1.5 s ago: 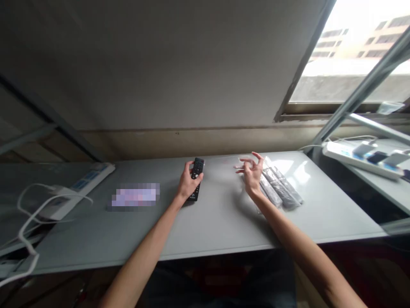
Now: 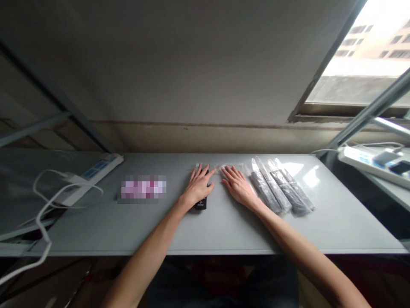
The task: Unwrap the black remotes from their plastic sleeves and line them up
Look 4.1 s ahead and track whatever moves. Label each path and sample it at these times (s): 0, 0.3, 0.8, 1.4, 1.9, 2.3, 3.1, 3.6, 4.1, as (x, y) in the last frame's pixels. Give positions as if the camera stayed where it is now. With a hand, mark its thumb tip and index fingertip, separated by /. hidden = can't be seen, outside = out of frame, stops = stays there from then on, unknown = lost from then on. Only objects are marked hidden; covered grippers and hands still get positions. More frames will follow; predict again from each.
black remote: (265, 192) (265, 192) (265, 192) (265, 192) (260, 190) (265, 186) (218, 170) (213, 171) (207, 178)
clear plastic sleeve: (263, 188) (263, 188) (263, 188) (263, 188) (258, 186) (262, 181) (211, 168) (205, 167) (200, 178)
left hand: (211, 183)/(215, 169) (212, 181)/(218, 171) (207, 174)/(213, 167) (209, 175)/(214, 168) (208, 177)/(214, 169) (209, 178)/(211, 168) (204, 161)/(208, 161) (202, 166)/(204, 151) (218, 186)/(219, 165)
right hand: (223, 182)/(222, 170) (225, 179)/(224, 169) (227, 179)/(224, 163) (258, 189)/(262, 169) (266, 202)/(262, 189) (265, 199)/(273, 181) (232, 168)/(228, 175) (228, 171)/(224, 173) (227, 177)/(219, 172)

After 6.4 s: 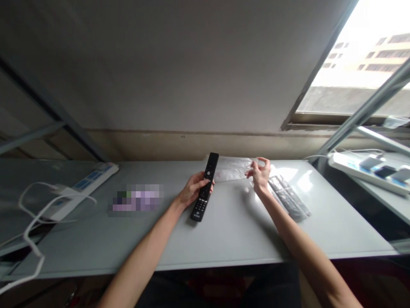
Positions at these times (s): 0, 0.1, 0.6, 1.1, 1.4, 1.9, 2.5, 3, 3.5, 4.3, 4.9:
black remote: (209, 175) (214, 176) (218, 181) (223, 186) (226, 199) (221, 204) stops
clear plastic sleeve: (231, 169) (230, 172) (220, 175) (216, 175) (216, 175) (215, 177) (212, 172) (214, 177) (219, 177) stops
left hand: (210, 181)/(211, 179) (214, 183)/(214, 182) (220, 185)/(218, 180) (217, 182)/(218, 178) (204, 186)/(202, 191) (204, 182)/(202, 189) (192, 176)/(197, 170) (198, 180)/(201, 176) (197, 177)/(199, 174) (213, 187)/(210, 183) (204, 187)/(201, 170)
right hand: (254, 159)/(259, 160) (248, 163)/(253, 161) (232, 178)/(225, 173) (227, 174)/(227, 182) (223, 183)/(230, 193) (230, 179)/(223, 174) (230, 179)/(225, 177) (227, 187)/(223, 177) (227, 181)/(224, 182) (226, 184)/(220, 179) (218, 194)/(219, 197)

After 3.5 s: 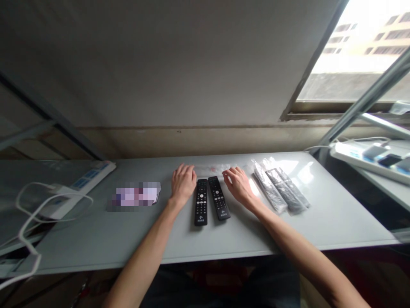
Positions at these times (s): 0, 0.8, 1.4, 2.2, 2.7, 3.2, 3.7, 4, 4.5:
black remote: (201, 202) (199, 202) (192, 201) (200, 206) stops
left hand: (193, 173)/(196, 169) (210, 182)/(207, 177) (201, 182)/(198, 165) (218, 186)/(223, 173) (229, 195)/(225, 184) (226, 190)/(227, 183) (226, 190)/(226, 184) (218, 183)/(224, 178) (209, 180)/(220, 180)
right hand: (224, 176)/(221, 176) (223, 178)/(217, 173) (215, 189)/(216, 191) (217, 187)/(215, 186) (214, 190)/(213, 192) (216, 190)/(214, 190) (215, 189)/(213, 190) (232, 182)/(229, 181) (266, 187)/(266, 184)

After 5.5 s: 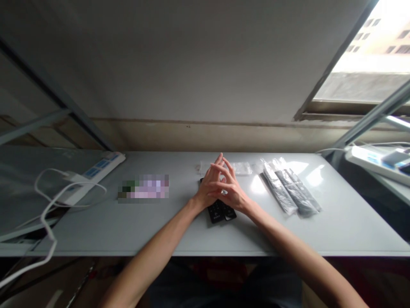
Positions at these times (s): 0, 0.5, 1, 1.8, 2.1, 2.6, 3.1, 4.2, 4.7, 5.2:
black remote: (279, 191) (279, 191) (279, 191) (279, 191) (279, 191) (279, 191) (279, 191) (279, 191) (271, 185) (277, 178)
clear plastic sleeve: (277, 187) (277, 187) (277, 187) (277, 187) (277, 187) (277, 187) (277, 187) (277, 187) (269, 182) (274, 174)
left hand: (225, 178)/(227, 160) (227, 182)/(229, 160) (228, 181)/(229, 161) (235, 195)/(235, 166) (242, 205)/(247, 183) (242, 201)/(248, 190) (240, 195)/(246, 189) (220, 177)/(233, 171) (230, 191)/(235, 179) (230, 201)/(239, 191)
right hand: (210, 192)/(206, 187) (209, 195)/(206, 187) (209, 199)/(204, 187) (230, 175)/(235, 157) unknown

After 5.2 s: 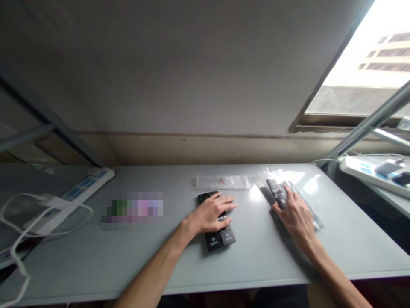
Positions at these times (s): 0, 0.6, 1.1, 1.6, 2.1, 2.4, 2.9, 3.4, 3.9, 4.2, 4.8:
black remote: (279, 196) (233, 185) (231, 181) (225, 176) (205, 174) (201, 169) (192, 165) (196, 167) (197, 160) (234, 184) (242, 217)
clear plastic sleeve: (277, 192) (224, 183) (222, 181) (227, 168) (245, 148) (228, 177) (226, 177) (223, 179) stops
left hand: (230, 220)/(239, 208) (215, 181)/(213, 172) (211, 179)/(210, 176) (203, 178)/(203, 174) (199, 177)/(200, 177) (194, 173)/(199, 175) (191, 172)/(191, 171) (193, 173)/(194, 172) (195, 172)/(195, 169) (227, 193)/(224, 186) (219, 199)/(210, 204)
right hand: (278, 200)/(284, 183) (231, 190)/(231, 169) (248, 172)/(242, 180) (235, 142)/(234, 142) (271, 138)/(275, 125) (247, 175)/(258, 159) (247, 177)/(251, 158) (246, 183)/(235, 170) (239, 185)/(233, 174) (239, 181)/(236, 188) (238, 205)/(247, 211)

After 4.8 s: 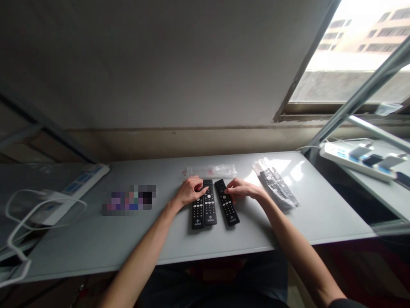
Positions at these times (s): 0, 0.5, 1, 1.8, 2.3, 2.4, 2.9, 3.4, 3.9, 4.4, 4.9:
black remote in plastic sleeve: (277, 187) (277, 187) (277, 187) (277, 187) (277, 187) (277, 187) (272, 187) (271, 187) (212, 171) (208, 176) (210, 171)
left hand: (207, 187)/(199, 193) (198, 177)/(189, 189) (189, 176)/(184, 189) (190, 177)/(186, 190) (188, 175)/(183, 188) (188, 174)/(183, 188) (192, 176)/(187, 188) (193, 176)/(187, 189) (192, 177)/(193, 190) (196, 172)/(198, 175) (195, 170)/(195, 166)
right hand: (223, 192)/(232, 196) (220, 188)/(228, 199) (228, 172)/(239, 184) (225, 175)/(238, 186) (259, 169)/(259, 166) (266, 177)/(270, 169) (267, 188)/(270, 179) (270, 187)/(268, 182) (221, 180)/(215, 172) (221, 176)/(220, 162) (232, 163)/(229, 177)

